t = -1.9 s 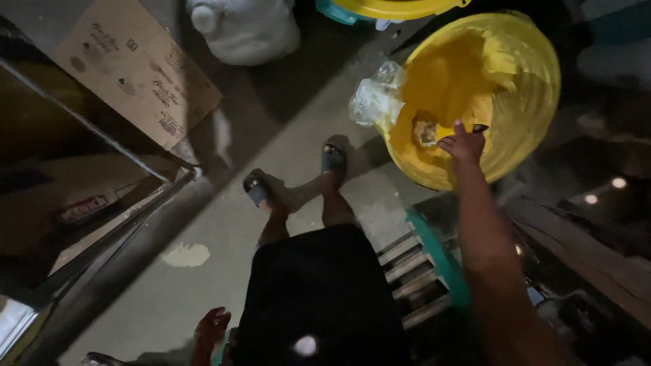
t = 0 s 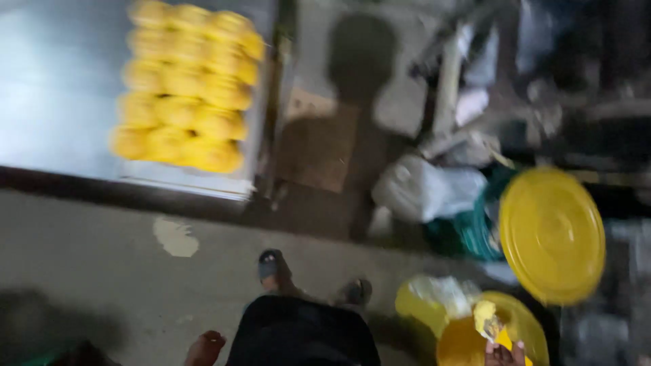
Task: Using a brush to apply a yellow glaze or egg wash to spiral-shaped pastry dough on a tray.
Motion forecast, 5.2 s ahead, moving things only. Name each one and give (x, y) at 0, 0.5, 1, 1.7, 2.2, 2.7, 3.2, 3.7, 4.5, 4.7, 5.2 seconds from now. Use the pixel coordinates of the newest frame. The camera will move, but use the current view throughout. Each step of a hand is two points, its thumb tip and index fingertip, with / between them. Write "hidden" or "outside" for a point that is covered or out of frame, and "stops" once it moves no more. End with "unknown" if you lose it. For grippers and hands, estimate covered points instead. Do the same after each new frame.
yellow-handled pastry brush: hidden (333, 159) (103, 51) (34, 120) (14, 113) (43, 50) (38, 53) (90, 107) (156, 97) (137, 111) (124, 82)
left hand: (219, 345)/(225, 337) (148, 303)/(146, 304) (135, 303)/(143, 304) (113, 295)/(118, 297) (121, 286)/(126, 287) (116, 265)/(120, 266) (118, 268)/(123, 271) (115, 257)/(119, 260) (114, 259)/(118, 260) stops

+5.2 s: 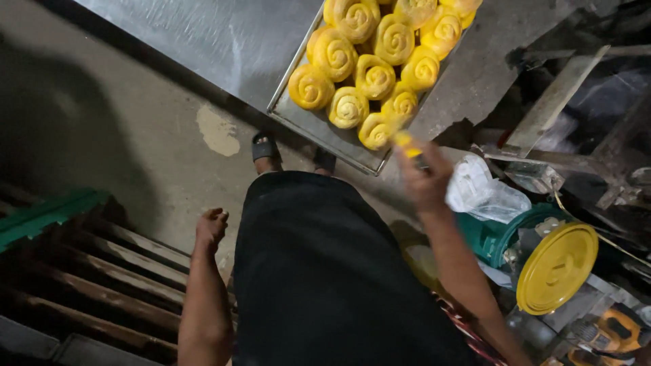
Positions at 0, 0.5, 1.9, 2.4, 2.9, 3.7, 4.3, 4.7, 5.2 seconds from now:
yellow-handled pastry brush: (409, 146) (360, 98) (299, 82) (293, 121) (330, 35) outside (301, 131) (380, 146) (385, 109)
left hand: (228, 211)/(223, 208) (225, 218)/(219, 215) (229, 223)/(227, 222) (228, 220)/(225, 218) (231, 223)/(229, 221) (229, 218)/(227, 216) stops
right hand: (404, 151)/(411, 148) (349, 110)/(355, 105) (295, 88)/(292, 79) (290, 134)/(288, 133) (306, 44)/(320, 36) (354, 2)/outside (305, 144)/(296, 140) (382, 153)/(381, 141) (379, 108)/(387, 101)

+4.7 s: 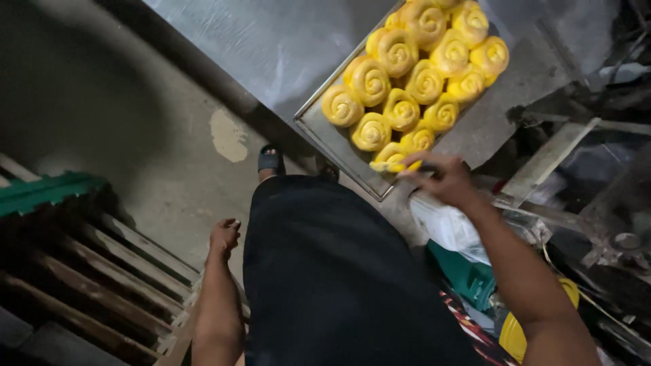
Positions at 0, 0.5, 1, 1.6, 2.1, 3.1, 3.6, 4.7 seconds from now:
yellow-handled pastry brush: (405, 167) (416, 132) (485, 91) (504, 54) (477, 45) outside (403, 44) outside
left hand: (240, 220)/(236, 218) (236, 222)/(233, 219) (236, 220)/(232, 219) (270, 125)/(274, 130) (291, 131)/(295, 144) (225, 174)/(219, 183) (223, 142)/(220, 149) (224, 143)/(221, 151)
right hand: (407, 174)/(407, 163) (410, 131)/(419, 126) (484, 88)/(488, 90) (503, 43)/(514, 50) (482, 35)/(485, 41) outside (401, 51)/(397, 46) outside

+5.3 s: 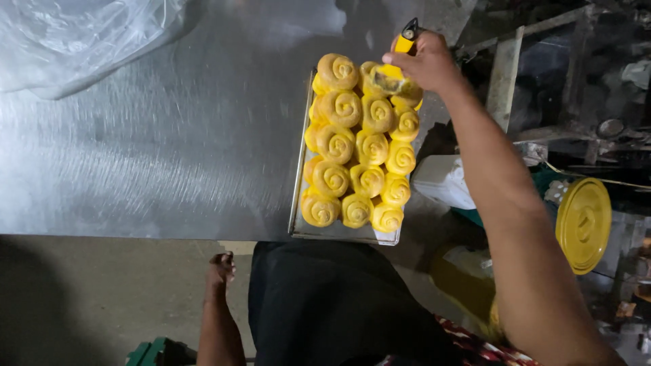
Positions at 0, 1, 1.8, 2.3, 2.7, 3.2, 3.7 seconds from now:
yellow-handled pastry brush: (398, 56) (418, 61) (417, 106) (371, 153) (350, 158) (352, 243) (429, 261)
left hand: (231, 253)/(232, 257) (234, 262)/(234, 265) (236, 261)/(236, 264) (236, 252)/(233, 253) (237, 267)/(238, 271) (243, 261)/(244, 268) (247, 254)/(245, 256)
right hand: (386, 58)/(397, 55) (407, 59)/(418, 50) (407, 108)/(417, 96) (364, 157)/(370, 150) (353, 166)/(344, 158) (344, 250)/(348, 242) (426, 264)/(436, 258)

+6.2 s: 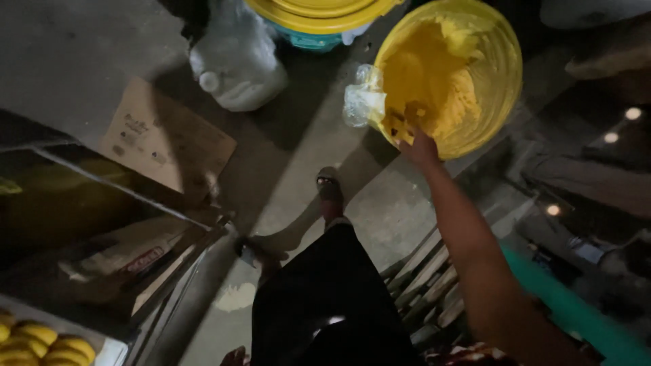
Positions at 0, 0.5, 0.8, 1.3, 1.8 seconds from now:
left hand: (242, 338)/(249, 345) (239, 353)/(248, 351) outside outside outside
right hand: (397, 144)/(407, 130) (299, 193)/(300, 185) (195, 271)/(195, 260) outside outside

